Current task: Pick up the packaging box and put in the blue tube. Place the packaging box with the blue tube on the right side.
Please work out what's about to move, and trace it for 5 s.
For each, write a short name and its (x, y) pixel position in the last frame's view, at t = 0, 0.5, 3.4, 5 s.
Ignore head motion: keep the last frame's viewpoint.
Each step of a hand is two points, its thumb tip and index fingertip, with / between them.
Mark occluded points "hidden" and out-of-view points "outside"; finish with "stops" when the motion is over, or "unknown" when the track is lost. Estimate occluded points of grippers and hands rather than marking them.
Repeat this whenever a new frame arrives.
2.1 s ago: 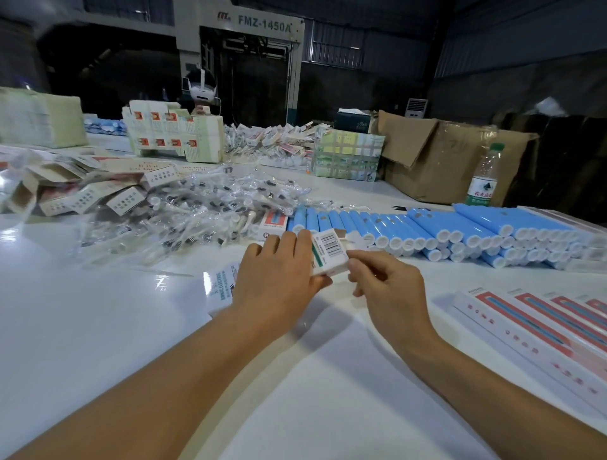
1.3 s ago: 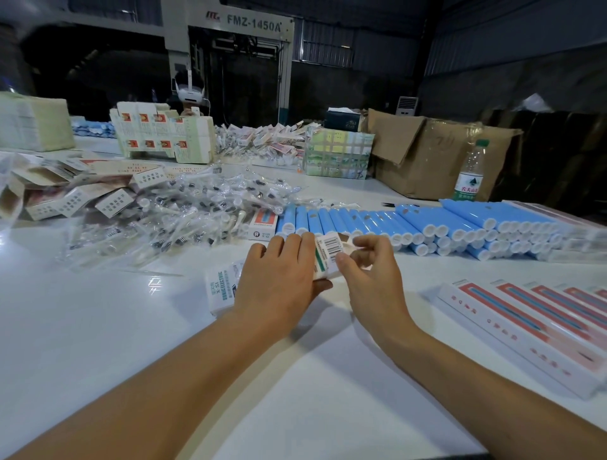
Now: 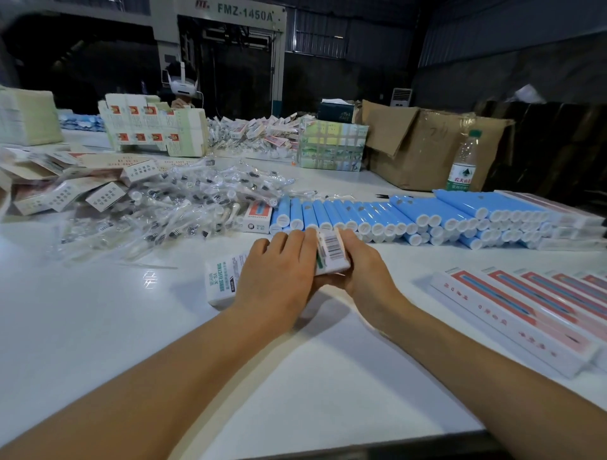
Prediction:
white toothbrush packaging box: (277, 267) (275, 262) (474, 313) hidden
left hand: (331, 265)/(309, 218) (318, 282)/(295, 237) (275, 253)/(281, 255) unknown
right hand: (339, 231)/(315, 237) (342, 240)/(323, 230) (469, 273)/(465, 254) unknown

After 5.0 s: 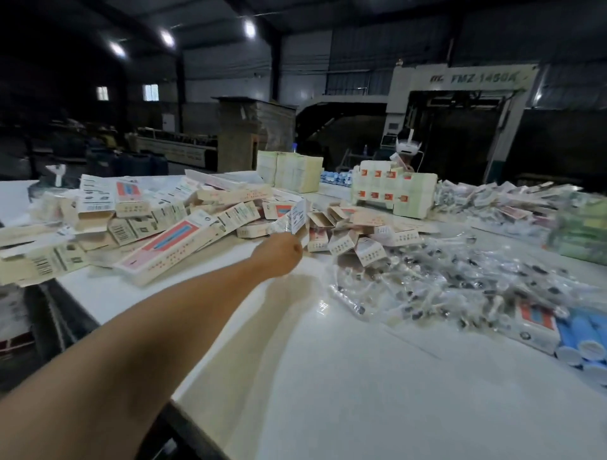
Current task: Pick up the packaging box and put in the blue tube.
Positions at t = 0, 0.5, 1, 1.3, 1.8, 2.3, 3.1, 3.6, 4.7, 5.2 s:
white toothbrush packaging box: hidden hidden hidden (575, 326) outside outside outside outside outside hidden

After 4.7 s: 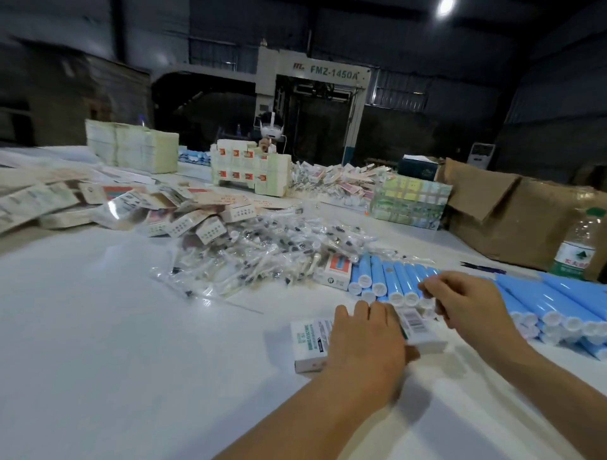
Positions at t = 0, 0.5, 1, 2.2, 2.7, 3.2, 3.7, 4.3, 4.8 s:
white toothbrush packaging box: (362, 339) hidden hidden (358, 326) (365, 328) (365, 335) (371, 332) (372, 333) (374, 336)

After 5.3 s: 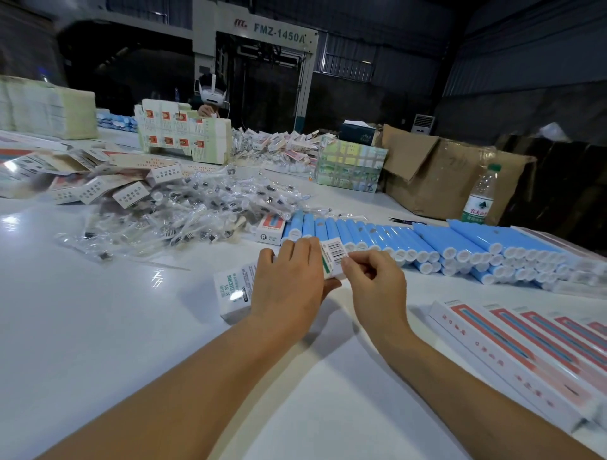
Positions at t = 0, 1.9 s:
white toothbrush packaging box: (283, 277) (527, 344)
left hand: (339, 269)/(311, 227) (308, 299)/(312, 291)
right hand: (344, 257)/(341, 254) (536, 350)/(529, 319)

